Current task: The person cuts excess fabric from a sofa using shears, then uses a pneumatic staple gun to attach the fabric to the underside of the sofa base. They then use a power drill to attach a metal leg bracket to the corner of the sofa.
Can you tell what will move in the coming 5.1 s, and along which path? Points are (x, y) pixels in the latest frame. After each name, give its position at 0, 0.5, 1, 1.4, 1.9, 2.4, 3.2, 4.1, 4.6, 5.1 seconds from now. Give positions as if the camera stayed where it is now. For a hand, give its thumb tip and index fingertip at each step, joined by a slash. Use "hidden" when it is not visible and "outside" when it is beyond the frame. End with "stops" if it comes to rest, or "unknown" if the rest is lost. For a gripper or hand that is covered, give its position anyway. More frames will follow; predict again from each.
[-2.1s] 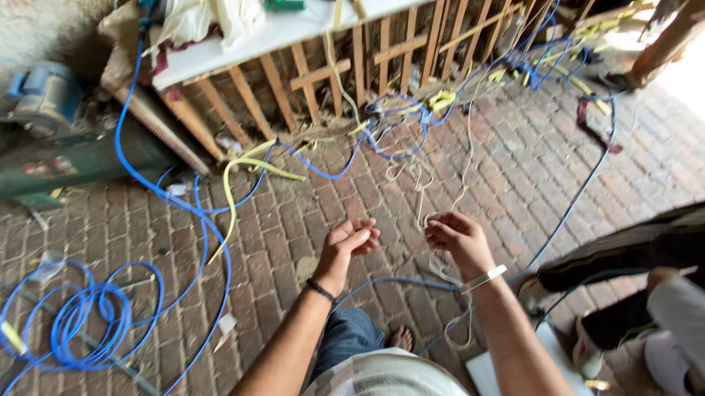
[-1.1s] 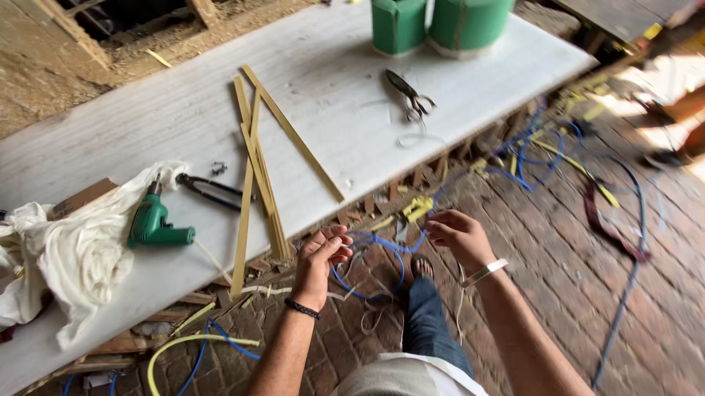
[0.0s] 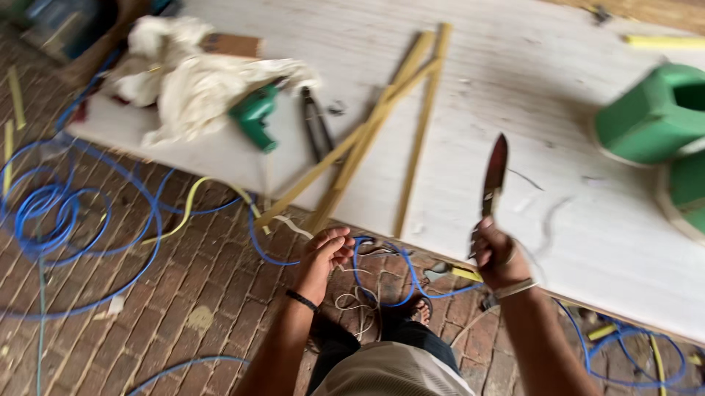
large brass-handled shears: (489, 206) (52, 251) outside outside outside outside outside outside outside outside
left hand: (339, 239)/(347, 232) (131, 258)/(164, 245) outside outside outside outside outside outside outside outside
right hand: (491, 217)/(484, 230) (172, 232)/(183, 259) outside/(18, 359) outside outside outside outside outside outside outside

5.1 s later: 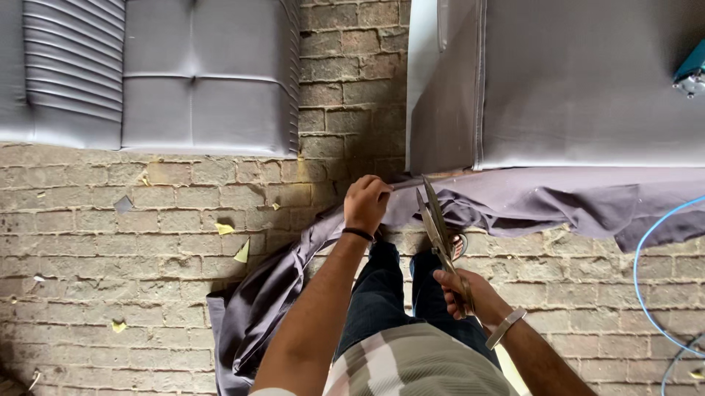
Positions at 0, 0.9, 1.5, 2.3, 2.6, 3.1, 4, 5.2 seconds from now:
large brass-handled shears: (442, 249) (450, 252) (437, 238) (536, 84) (508, 78) stops
purple fabric sheet: (534, 201) (544, 207) (546, 212) (582, 209) (562, 213) (564, 191) (554, 190) (543, 191)
crumpled bolt of purple fabric: (259, 319) (259, 319) (259, 319) (259, 319) (259, 319) (222, 347) (234, 335) (199, 337)
left hand: (390, 192)/(388, 191) (380, 195)/(382, 188) (375, 198)/(377, 192) (371, 195)/(368, 195) (381, 204)/(377, 207) (256, 214)/(260, 212) (385, 224)/(387, 225) (286, 196)/(296, 194)
right hand: (440, 272)/(448, 291) (450, 276)/(466, 294) (429, 264)/(451, 279) (511, 122)/(530, 107) (394, 216)/(387, 192) (463, 193)/(471, 183) (396, 238)/(403, 230) (398, 214)/(395, 207)

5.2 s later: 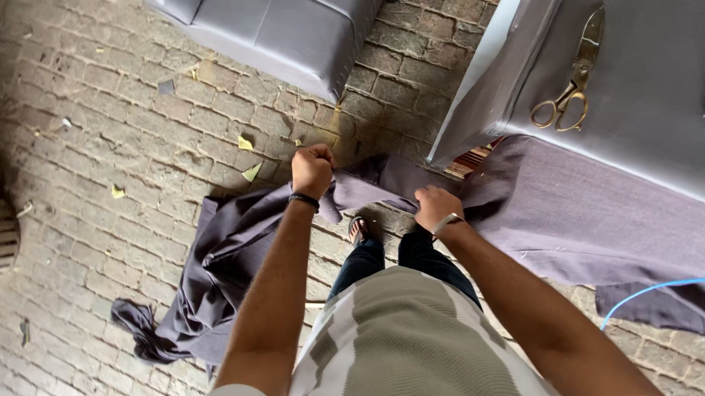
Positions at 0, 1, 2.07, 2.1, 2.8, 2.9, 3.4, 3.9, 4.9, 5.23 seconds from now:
purple fabric sheet: (578, 215) (600, 217) (608, 226) (608, 226) (609, 218) (604, 221) (574, 224) (589, 200) (557, 205) (555, 207)
crumpled bolt of purple fabric: (226, 264) (244, 301) (240, 303) (240, 302) (213, 315) (209, 316) (187, 288) (223, 289) (176, 288) (160, 278)
left hand: (320, 162)/(331, 162) (419, 221)/(424, 214) (405, 221)/(399, 218) (405, 222)/(398, 219) (287, 162)/(296, 157) (303, 161)/(310, 158) (291, 170)/(286, 174) (386, 202)/(406, 184) (228, 162)/(240, 158) (206, 176)/(219, 165)
right hand: (422, 208)/(420, 200) (442, 217)/(448, 212) (429, 228)/(436, 216) (428, 230)/(436, 217) (500, 228)/(511, 211) (476, 231)/(484, 205) (412, 197)/(424, 184) (420, 208)/(418, 207) (390, 211)/(400, 182) (384, 195)/(386, 188)

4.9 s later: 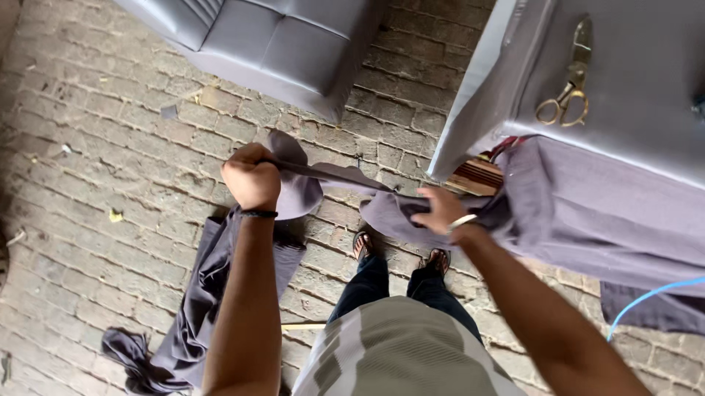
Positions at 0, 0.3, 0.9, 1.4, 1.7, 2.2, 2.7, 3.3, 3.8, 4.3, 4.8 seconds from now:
purple fabric sheet: (595, 215) (595, 216) (619, 206) (654, 228) (648, 234) (690, 229) (671, 218) (645, 227) (640, 229) (640, 225) (651, 226)
crumpled bolt of purple fabric: (220, 286) (195, 273) (245, 313) (276, 289) (278, 277) (306, 284) (420, 331) (415, 376) (370, 363) (347, 359) (285, 318)
left hand: (261, 163)/(274, 159) (239, 176)/(253, 165) (393, 203)/(393, 207) (254, 167)/(263, 169) (285, 160)/(286, 157) (419, 221)/(433, 202) (449, 216)/(448, 214) (438, 207)/(430, 215) (424, 225)/(427, 223) (434, 217)/(429, 220) (326, 163)/(331, 183)
right hand: (414, 220)/(423, 192) (406, 204)/(409, 196) (429, 208)/(422, 209) (581, 222)/(576, 221) (560, 203)/(545, 194) (625, 218)/(621, 212) (488, 227)/(493, 202) (439, 238)/(443, 220) (458, 230)/(459, 222) (461, 231)/(462, 223) (495, 219)/(500, 216)

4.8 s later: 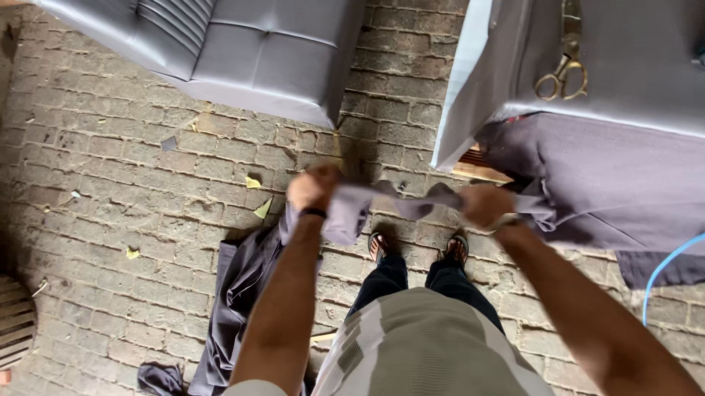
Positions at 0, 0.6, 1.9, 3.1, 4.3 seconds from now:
purple fabric sheet: (606, 185) (621, 196) (637, 182) (641, 170) (638, 162)
crumpled bolt of purple fabric: (245, 291) (274, 281) (284, 246) stops
left hand: (302, 164)/(309, 183) (238, 181)/(246, 196) (422, 214)/(419, 213) (411, 200)/(405, 190) (427, 128)/(419, 119)
right hand: (466, 198)/(472, 195) (555, 168)/(558, 166) (579, 155)/(560, 158) (473, 231)/(472, 222) (474, 119)/(477, 123)

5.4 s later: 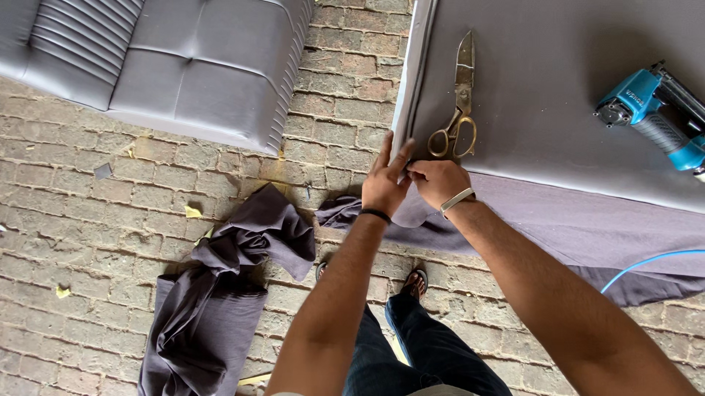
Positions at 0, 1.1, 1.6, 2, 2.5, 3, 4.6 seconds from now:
purple fabric sheet: (562, 225) (555, 227) (516, 215) (460, 207) (428, 226) (436, 233) (436, 233)
blue pneumatic staple gun: (652, 116) (643, 143) (426, 238) (388, 211) (386, 205) (386, 201) (405, 261)
left hand: (407, 176)/(408, 138) (409, 174)/(411, 146) (395, 179)/(400, 154) (380, 172)/(386, 151) (370, 163)/(367, 138) (371, 166)/(367, 142) (375, 131)/(364, 126)
right hand: (413, 173)/(408, 168) (603, 168)/(657, 126) (409, 252)/(418, 248) (383, 213)/(395, 200) (373, 203)/(379, 202) (374, 200)/(382, 197) (395, 270)/(401, 254)

